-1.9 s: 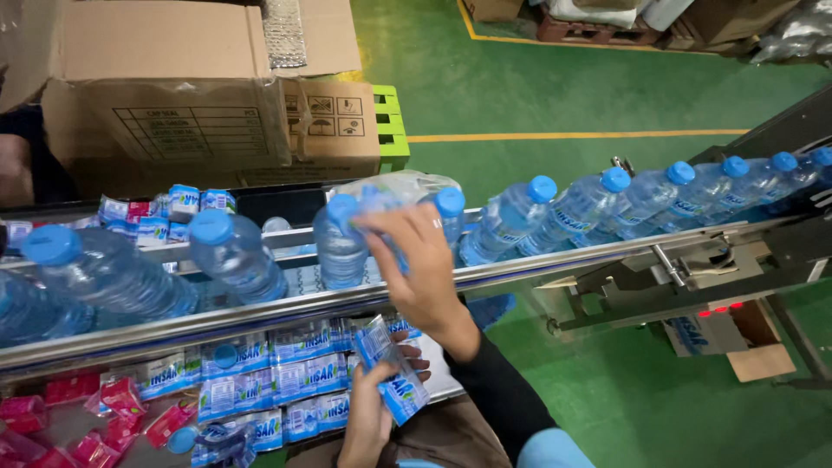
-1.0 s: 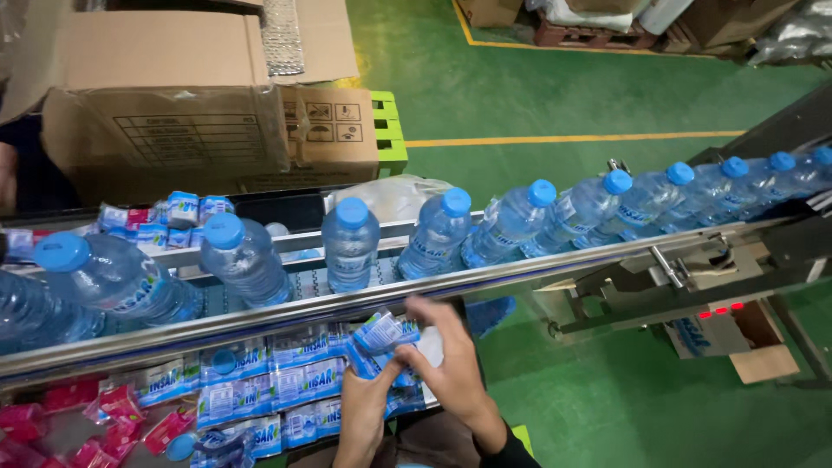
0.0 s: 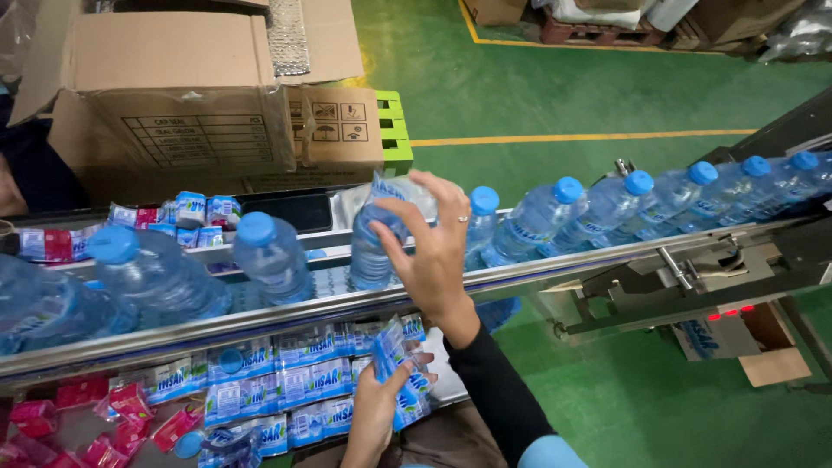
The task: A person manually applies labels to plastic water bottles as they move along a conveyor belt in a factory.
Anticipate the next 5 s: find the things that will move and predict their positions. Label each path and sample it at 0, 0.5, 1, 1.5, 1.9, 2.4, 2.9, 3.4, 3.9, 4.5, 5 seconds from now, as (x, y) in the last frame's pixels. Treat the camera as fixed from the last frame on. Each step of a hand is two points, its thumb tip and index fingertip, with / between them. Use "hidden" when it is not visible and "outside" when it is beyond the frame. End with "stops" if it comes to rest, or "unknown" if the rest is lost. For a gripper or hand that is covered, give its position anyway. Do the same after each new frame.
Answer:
stack of blue sleeve labels: (398, 371) (383, 357) (385, 369) (379, 370) (388, 371) (401, 367) (397, 361) (373, 351) (384, 347) (425, 372) (412, 366)
blue sleeve label: (394, 202) (425, 246) (425, 246) hidden hidden hidden hidden hidden hidden hidden hidden
blue sleeve label: hidden hidden (406, 347) (355, 211) (397, 253) (397, 253) hidden hidden hidden hidden hidden
blue sleeve label: hidden hidden hidden hidden hidden hidden (406, 337) (405, 353) (413, 348) (483, 298) (549, 199)
left hand: (411, 363)/(419, 351) (405, 359)/(383, 368) (393, 351)/(419, 359) (389, 364)/(392, 347) (399, 364)/(404, 345) (410, 357)/(414, 340) (421, 357)/(408, 358) (398, 353)/(385, 348) (414, 352)/(396, 340) (430, 355)/(434, 363) (427, 353)/(436, 350)
right hand: (376, 226)/(381, 209) (428, 279)/(470, 243) (425, 338)/(426, 347) (345, 233)/(340, 210) (410, 264)/(467, 228) (508, 238)/(571, 220) (426, 347)/(419, 343) (411, 375)/(422, 340) (424, 355)/(428, 347) (511, 301)/(510, 303) (545, 208)/(578, 172)

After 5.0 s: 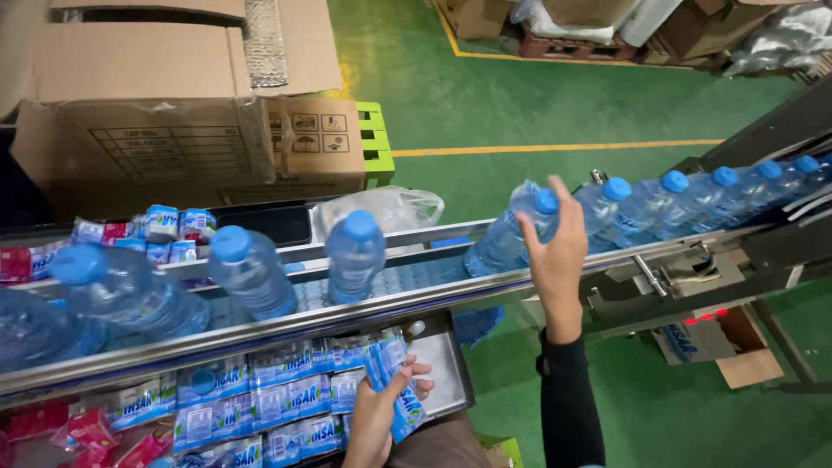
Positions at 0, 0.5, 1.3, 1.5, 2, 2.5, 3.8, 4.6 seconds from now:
stack of blue sleeve labels: (394, 382) (383, 372) (397, 402) (392, 392) (370, 387) (409, 406) (380, 387) (371, 376)
blue sleeve label: (526, 212) (546, 234) (546, 234) hidden hidden hidden hidden hidden
blue sleeve label: hidden hidden (450, 227) (435, 217) (468, 250) (468, 250) hidden hidden
left hand: (409, 369)/(418, 365) (406, 363)/(415, 359) (408, 393)/(426, 377) (403, 384)/(411, 369) (390, 371)/(398, 382) (417, 404)/(423, 410) (391, 394)/(403, 400) (402, 384)/(389, 378)
right hand: (523, 220)/(554, 185) (484, 315)/(496, 289) (454, 259)/(442, 250) (428, 228)/(428, 213) (468, 306)/(486, 280) (447, 401)/(442, 409) (475, 303)/(499, 282) (404, 391)/(411, 384)

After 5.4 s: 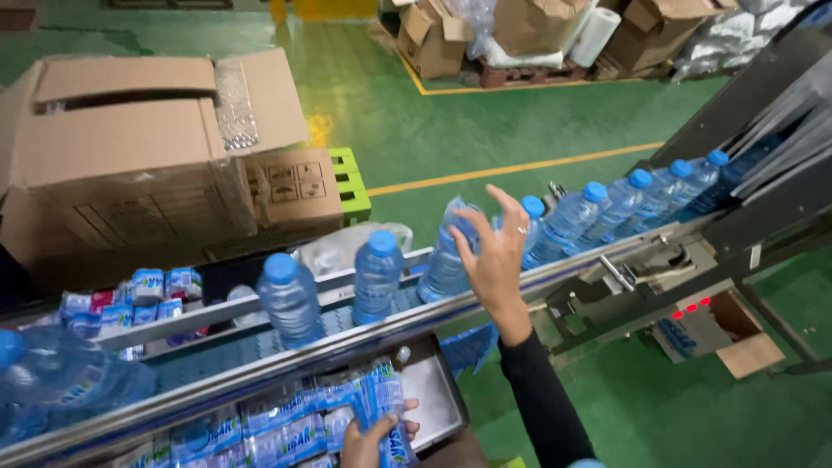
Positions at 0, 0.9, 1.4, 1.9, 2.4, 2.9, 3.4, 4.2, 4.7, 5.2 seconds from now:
stack of blue sleeve labels: (382, 413) (366, 400) (398, 417) (379, 410) (367, 416) (383, 428) (378, 422) (370, 421) (377, 431) (368, 410)
blue sleeve label: (458, 227) (513, 244) hidden hidden hidden hidden hidden hidden hidden hidden
blue sleeve label: hidden (402, 386) (447, 233) (473, 250) (473, 250) hidden hidden hidden hidden hidden
blue sleeve label: hidden hidden hidden hidden (377, 397) (392, 275) (390, 279) (452, 264) hidden hidden
blue sleeve label: hidden hidden hidden hidden hidden hidden hidden (367, 373) (398, 267) (401, 277)
left hand: (396, 419)/(405, 412) (370, 403)/(361, 413) (405, 417)/(407, 400) (388, 407)/(396, 402) (389, 407)/(376, 406) (372, 405)/(394, 400) (385, 411)/(395, 404) (375, 393)/(374, 396) (385, 424)/(396, 396) (378, 397)/(390, 399)
right hand: (454, 232)/(459, 220) (415, 386)/(419, 390) (443, 237)/(444, 231) (457, 269)/(514, 226) (389, 406)/(388, 402) (401, 298)/(395, 284) (376, 287)/(422, 228) (387, 380)/(383, 377) (401, 296)/(393, 282) (390, 286)/(435, 231)

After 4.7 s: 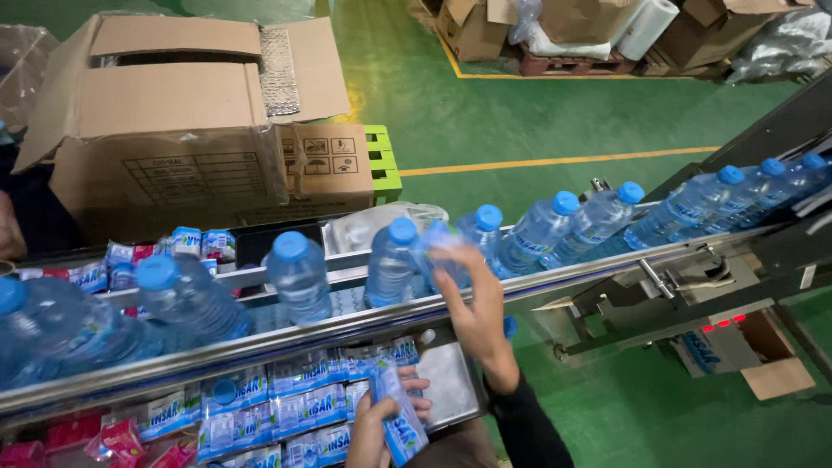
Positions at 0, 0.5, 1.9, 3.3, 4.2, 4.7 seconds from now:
stack of blue sleeve labels: (397, 409) (391, 388) (395, 393) (403, 402) (391, 395) (378, 401)
blue sleeve label: hidden hidden hidden (396, 239) (488, 250) (488, 250)
left hand: (406, 404)/(418, 378) (403, 377)/(413, 380) (406, 384)/(410, 368) (414, 395)/(414, 375) (405, 388)/(366, 404) (380, 381)/(344, 407)
right hand: (440, 279)/(433, 265) (425, 269)/(476, 218) (410, 261)/(454, 210) (394, 247)/(397, 224) (396, 288)/(443, 243) (420, 357)/(423, 368)

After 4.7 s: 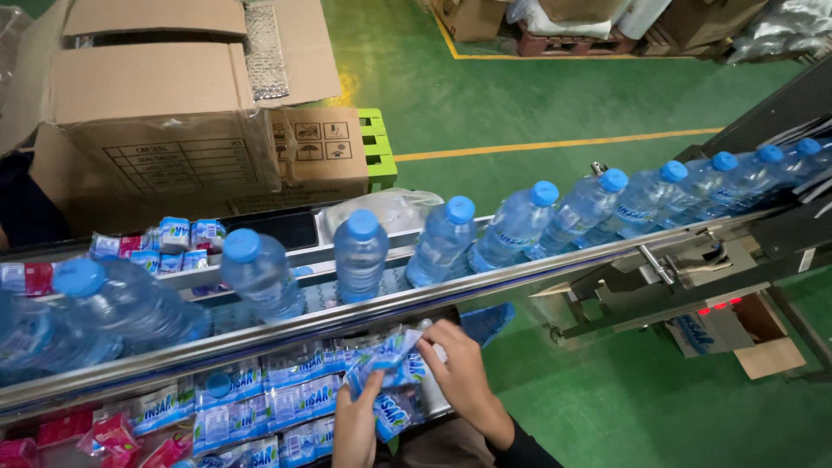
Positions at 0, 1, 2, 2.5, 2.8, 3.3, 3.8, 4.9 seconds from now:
stack of blue sleeve labels: (377, 390) (375, 378) (364, 363) (397, 371) (398, 377) (384, 367) stops
blue sleeve label: (397, 351) (458, 247) (533, 232) hidden hidden hidden hidden hidden
blue sleeve label: hidden hidden (392, 343) (483, 269) (480, 200) (501, 239) (501, 239) hidden
blue sleeve label: hidden hidden hidden hidden hidden hidden (410, 349) (501, 239)
left hand: (379, 371)/(343, 397) (388, 370)/(380, 375) (382, 359)/(340, 386) (402, 358)/(415, 370) (406, 367)/(415, 359) (402, 357)/(344, 380) (394, 357)/(381, 376) (405, 370)/(410, 358)
right hand: (419, 347)/(422, 357) (446, 253)/(510, 208) (409, 363)/(405, 357) (497, 291)/(496, 283) (481, 210)/(483, 202) (496, 278)/(536, 254) (433, 346)/(429, 353) (500, 275)/(532, 252)

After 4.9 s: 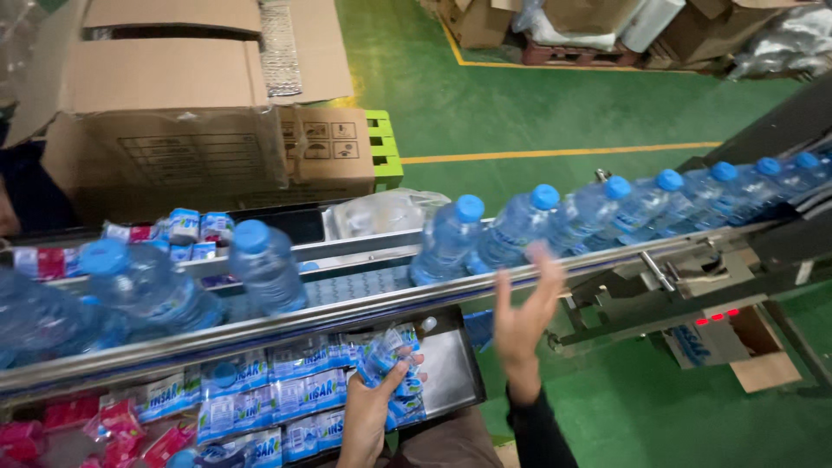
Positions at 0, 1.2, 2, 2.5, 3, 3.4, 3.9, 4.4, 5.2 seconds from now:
stack of blue sleeve labels: (390, 368) (396, 391) (384, 368) (398, 393) (389, 387) (391, 387) (376, 378) (383, 385) (390, 375)
blue sleeve label: hidden (415, 215) (468, 248) (468, 248) hidden hidden hidden hidden hidden
blue sleeve label: hidden hidden (405, 350) (424, 247) (422, 257) (452, 256) (452, 256) hidden hidden
blue sleeve label: hidden hidden hidden hidden hidden hidden hidden (401, 363) (464, 249)
left hand: (408, 368)/(413, 357) (410, 378)/(412, 361) (402, 366)/(387, 363) (410, 373)/(420, 366) (402, 371)/(407, 362) (406, 375)/(415, 372) (393, 369)/(385, 369) (395, 376)/(408, 372) (408, 375)/(412, 373)
right hand: (505, 277)/(537, 255) (403, 225)/(405, 212) (423, 345)/(422, 346) (428, 272)/(425, 254) (410, 262)/(452, 208) (392, 285)/(435, 244) (434, 292)/(476, 261) (428, 348)/(427, 362) (451, 256)/(502, 204)

